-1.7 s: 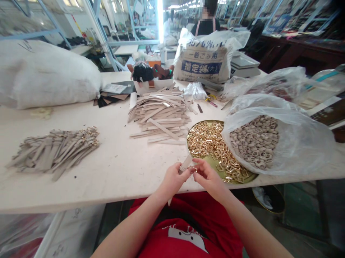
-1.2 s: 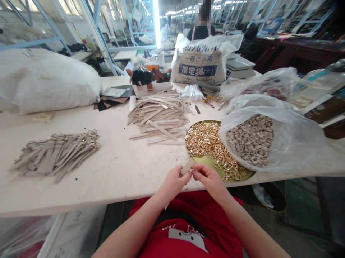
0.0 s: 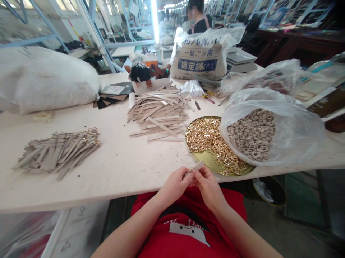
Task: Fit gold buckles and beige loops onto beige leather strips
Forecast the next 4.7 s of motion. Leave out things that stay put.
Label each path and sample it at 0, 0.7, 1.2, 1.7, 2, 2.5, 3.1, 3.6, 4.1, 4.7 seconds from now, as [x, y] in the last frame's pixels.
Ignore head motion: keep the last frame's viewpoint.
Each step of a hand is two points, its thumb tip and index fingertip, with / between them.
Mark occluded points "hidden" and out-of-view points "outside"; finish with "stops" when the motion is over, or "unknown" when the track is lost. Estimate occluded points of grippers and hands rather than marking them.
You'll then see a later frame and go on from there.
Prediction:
beige leather strip: [193, 171] [196, 174] [197, 166] [196, 167] [206, 164] [192, 174] [190, 175] [192, 182] [192, 189] [192, 185]
gold buckle: [190, 171] [192, 174] [191, 167] [192, 169] [192, 171] [193, 173] [195, 175] [202, 174] [204, 187] [202, 180]
small beige loop: hidden hidden hidden [241, 140] [215, 160] [197, 172] [196, 180] [196, 181] [195, 190] [194, 185]
left hand: [193, 174]/[193, 181] [192, 177]/[190, 186] [197, 170]/[195, 168] [199, 167]/[196, 175] [203, 165]/[201, 174] [192, 176]/[196, 170] [193, 177]/[189, 175] [195, 186]/[193, 186] [195, 190]/[197, 190] [196, 185]/[197, 185]
right hand: [195, 170]/[196, 171] [196, 177]/[197, 179] [204, 170]/[201, 170] [242, 140]/[243, 143] [217, 155]/[217, 162] [198, 172]/[199, 175] [196, 176]/[191, 176] [199, 176]/[203, 178] [198, 189]/[195, 189] [198, 178]/[197, 180]

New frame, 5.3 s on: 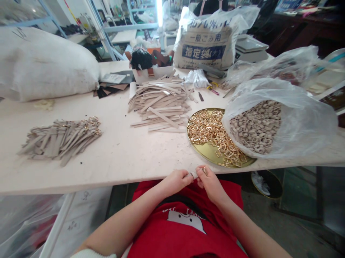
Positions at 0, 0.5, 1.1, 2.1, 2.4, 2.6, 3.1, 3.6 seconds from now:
beige leather strip: [192, 177] [190, 175] [193, 180] [191, 173] [182, 160] [169, 155] stops
gold buckle: [203, 171] [201, 171] [203, 178] hidden hidden hidden [184, 156] [184, 156]
small beige loop: [195, 176] [192, 174] [194, 180] [195, 174] [184, 160] [180, 156] stops
beige leather strip: [172, 130] [172, 130] [172, 130] [172, 130] [172, 130] [172, 130] [170, 130] [189, 178]
left hand: [192, 177]/[190, 185] [192, 178]/[189, 185] [197, 182]/[194, 192] [193, 177]/[191, 187] [182, 161]/[178, 164] [169, 139]/[168, 139] [164, 133]/[167, 133] [200, 172]/[201, 166]
right hand: [196, 167]/[196, 171] [194, 170]/[195, 173] [198, 177]/[197, 180] [199, 172]/[196, 173] [186, 157]/[185, 160] [183, 153]/[182, 151] [194, 151]/[191, 150] [249, 133]/[246, 133]

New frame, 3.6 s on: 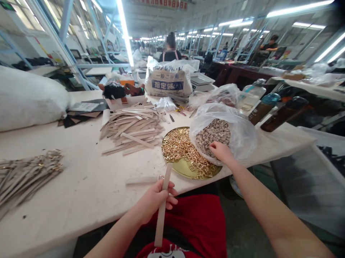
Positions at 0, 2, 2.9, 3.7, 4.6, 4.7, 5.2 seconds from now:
beige leather strip: [163, 204] [163, 185] [156, 202] [159, 191] [163, 198] [164, 196] [165, 195]
small beige loop: [210, 146] [171, 180] [167, 186] hidden hidden hidden hidden
gold buckle: hidden hidden hidden [174, 175] [166, 194] stops
right hand: [212, 147]/[210, 147] [172, 179]/[171, 180] [173, 192]/[171, 195] [176, 178]/[177, 175] [169, 192]/[169, 194] [167, 197]/[168, 195] [168, 198]/[166, 191]

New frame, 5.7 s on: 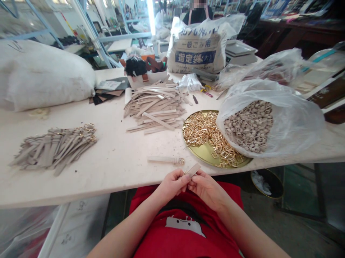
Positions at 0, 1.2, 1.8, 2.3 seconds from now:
beige leather strip: [187, 177] [185, 171] [191, 162] [194, 158]
small beige loop: hidden hidden [248, 128] [225, 142]
left hand: [191, 175]/[186, 183] [187, 173]/[182, 180] [194, 162]/[191, 169] [198, 159]/[194, 166]
right hand: [189, 179]/[187, 172] [189, 173]/[189, 175] [247, 131]/[244, 130] [226, 141]/[226, 143]

